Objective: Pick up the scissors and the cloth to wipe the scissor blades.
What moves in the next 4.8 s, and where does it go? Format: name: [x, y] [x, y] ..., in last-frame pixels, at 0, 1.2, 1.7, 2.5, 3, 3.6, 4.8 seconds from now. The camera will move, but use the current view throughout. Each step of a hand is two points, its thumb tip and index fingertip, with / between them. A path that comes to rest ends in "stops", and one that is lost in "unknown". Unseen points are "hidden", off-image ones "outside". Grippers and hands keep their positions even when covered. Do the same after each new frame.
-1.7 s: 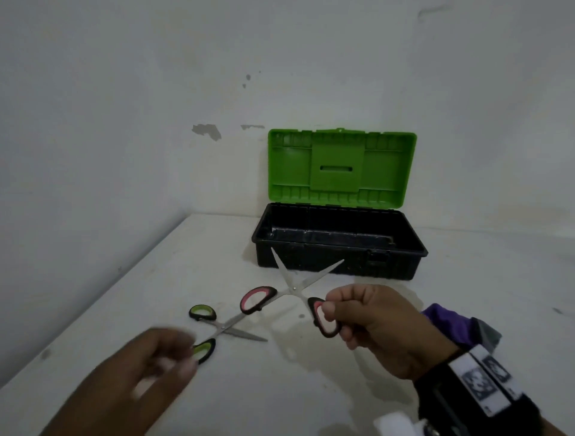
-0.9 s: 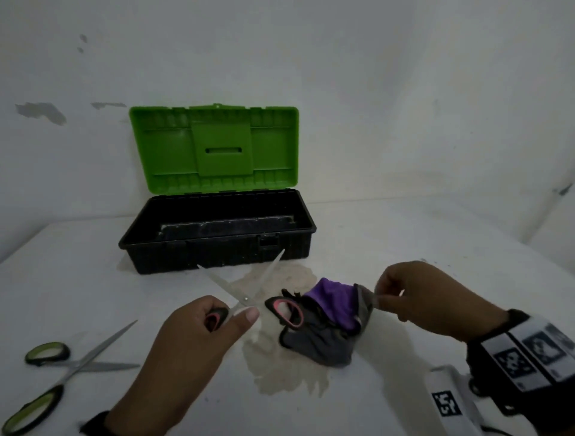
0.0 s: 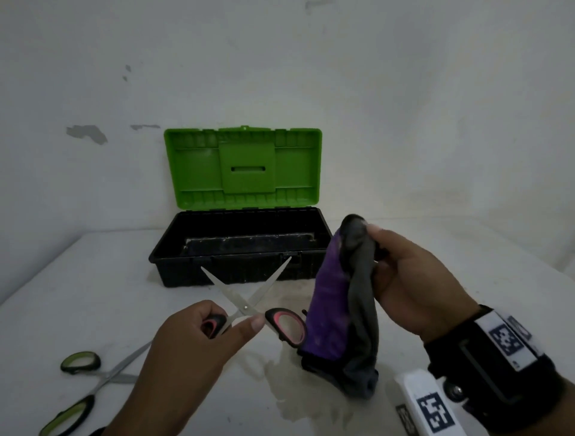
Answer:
pink and black handled scissors: [245, 308] [246, 290] [245, 291] [244, 292] [245, 293] [250, 284] [246, 284]
purple and grey cloth: [343, 310] [312, 351] [288, 350] [289, 346] [291, 343] [305, 334] [331, 310]
left hand: [265, 316]/[226, 341] [272, 301]/[235, 305] [271, 303]/[230, 309] [269, 306]/[228, 310] [268, 311]/[229, 313] [271, 303]/[227, 310] [267, 303]/[221, 312]
right hand: [367, 229]/[345, 233] [274, 296]/[277, 274] [255, 287]/[255, 283] [255, 285]/[261, 289] [260, 274]/[269, 286] [274, 256]/[284, 274] [315, 231]/[321, 249]

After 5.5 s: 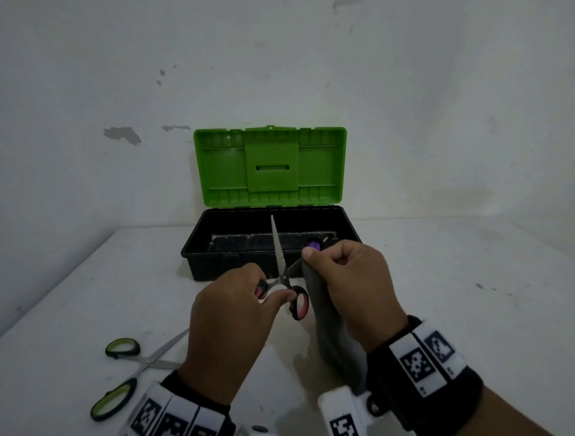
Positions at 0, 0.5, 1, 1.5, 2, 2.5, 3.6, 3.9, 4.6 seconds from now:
pink and black handled scissors: [283, 279] [283, 280] [282, 280] [288, 279] [293, 277] [291, 280] [282, 275] [293, 264] [282, 256]
purple and grey cloth: [331, 324] [332, 316] [335, 316] [345, 329] [347, 352] [351, 334] [355, 327] [351, 348] [311, 349]
left hand: [299, 300]/[266, 302] [295, 300]/[264, 304] [295, 298]/[266, 302] [305, 297]/[268, 304] [312, 297]/[272, 303] [310, 302]/[263, 303] [301, 293]/[258, 296] [299, 276]/[276, 268] [247, 236]/[266, 244]
right hand: [309, 248]/[315, 268] [316, 237]/[323, 260] [323, 234]/[328, 259] [322, 271]/[329, 273] [311, 269]/[319, 278] [327, 250]/[336, 267] [341, 254]/[343, 268] [319, 300]/[327, 306] [286, 307]/[289, 310]

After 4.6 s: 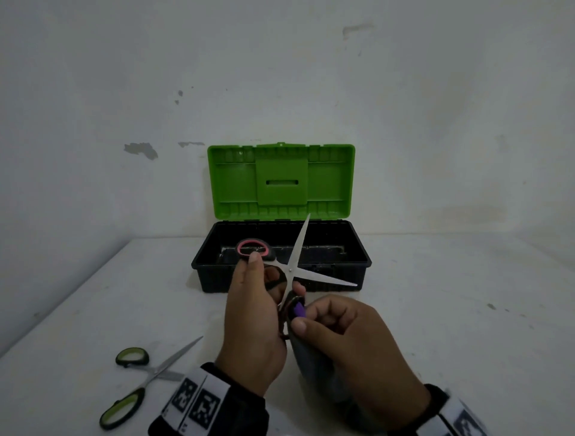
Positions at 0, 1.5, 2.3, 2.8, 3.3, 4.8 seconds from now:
pink and black handled scissors: [290, 271] [287, 286] [284, 288] [283, 287] [283, 293] [291, 289]
purple and grey cloth: [316, 367] [334, 342] [334, 344] [336, 336] stops
left hand: [256, 252]/[275, 260] [263, 253]/[274, 274] [259, 254]/[263, 283] [263, 253]/[267, 282] [263, 258]/[274, 284] [284, 277]/[286, 287]
right hand: [293, 323]/[295, 326] [300, 261]/[313, 277] [299, 265]/[310, 279] [309, 257]/[321, 275] [319, 252]/[328, 272] [313, 256]/[324, 274]

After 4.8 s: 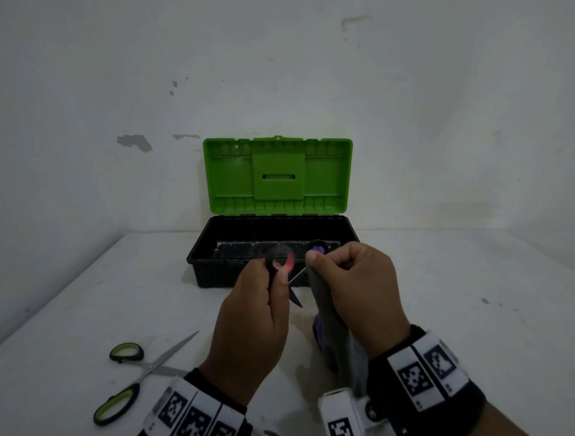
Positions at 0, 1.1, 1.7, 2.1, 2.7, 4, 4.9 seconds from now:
pink and black handled scissors: [288, 283] [284, 286] [272, 285] [284, 289] [283, 295] [285, 299] [312, 277]
purple and grey cloth: [335, 328] [333, 330] [356, 314] [343, 347] [334, 350] [344, 335] [349, 346]
left hand: [282, 271]/[284, 282] [277, 274]/[280, 278] [252, 255]/[266, 273] [262, 258]/[270, 281] [268, 265]/[272, 291] [268, 270]/[271, 294] [306, 283]/[299, 288]
right hand: [311, 250]/[321, 269] [312, 249]/[322, 269] [351, 232]/[357, 250] [308, 285]/[318, 285] [305, 271]/[319, 286] [332, 258]/[340, 277] [332, 265]/[331, 285]

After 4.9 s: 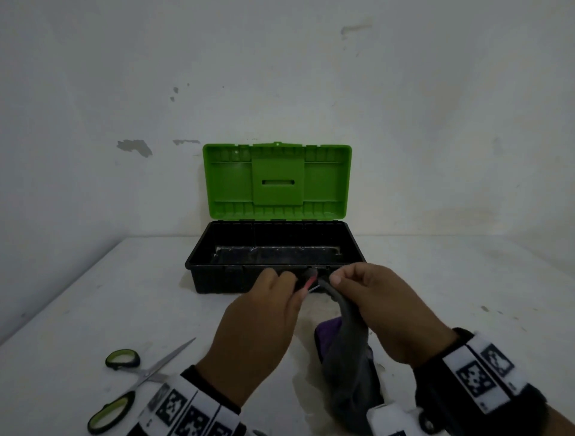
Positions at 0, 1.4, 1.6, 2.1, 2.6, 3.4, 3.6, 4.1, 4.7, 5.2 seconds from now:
pink and black handled scissors: [310, 285] [282, 270] [284, 275] [288, 280] [295, 283] [290, 287] [288, 288] [292, 290] [286, 293] [291, 287]
purple and grey cloth: [347, 355] [341, 367] [355, 349] [347, 354] [340, 373] [342, 363] [341, 357] [346, 351] [365, 318] [325, 360]
left hand: [304, 291]/[297, 295] [309, 294]/[274, 284] [312, 298]/[279, 285] [322, 312]/[283, 296] [326, 312]/[282, 305] [319, 320]/[273, 310] [321, 320]/[272, 310] [325, 321]/[278, 313] [317, 321]/[270, 316] [306, 327]/[279, 310]
right hand: [330, 272]/[329, 292] [341, 303]/[328, 310] [368, 284]/[365, 270] [316, 289]/[314, 275] [305, 274]/[313, 280] [316, 267]/[328, 277] [320, 263]/[330, 274] [334, 254]/[340, 268] [368, 233]/[371, 248] [300, 272]/[309, 286]

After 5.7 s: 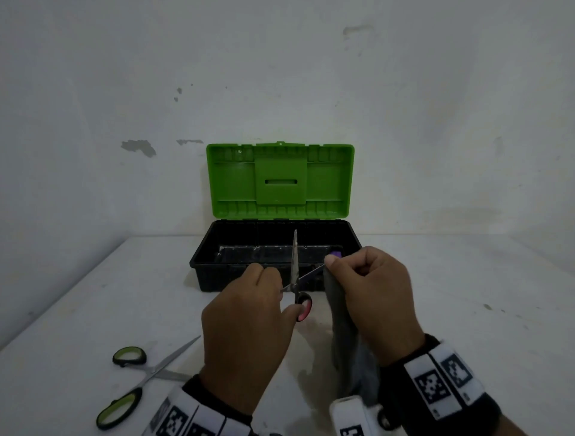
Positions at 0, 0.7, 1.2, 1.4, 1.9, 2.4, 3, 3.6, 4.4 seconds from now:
pink and black handled scissors: [294, 285] [291, 285] [291, 284] [290, 284] [300, 290] [307, 290] [302, 294] [300, 299] [289, 298]
purple and grey cloth: [349, 337] [345, 341] [351, 334] [346, 342] [356, 360] [354, 365] [353, 356] [355, 354] [361, 344]
left hand: [307, 319]/[279, 309] [304, 314]/[272, 306] [303, 314]/[272, 308] [305, 327]/[275, 313] [332, 321]/[293, 314] [335, 316]/[297, 318] [332, 317]/[294, 327] [329, 324]/[291, 324] [321, 326]/[272, 317]
right hand: [330, 255]/[337, 272] [332, 254]/[339, 273] [340, 246]/[346, 267] [332, 253]/[339, 273] [330, 285]/[335, 283] [319, 289]/[329, 288] [327, 271]/[336, 281] [336, 262]/[344, 274] [352, 274]/[355, 283]

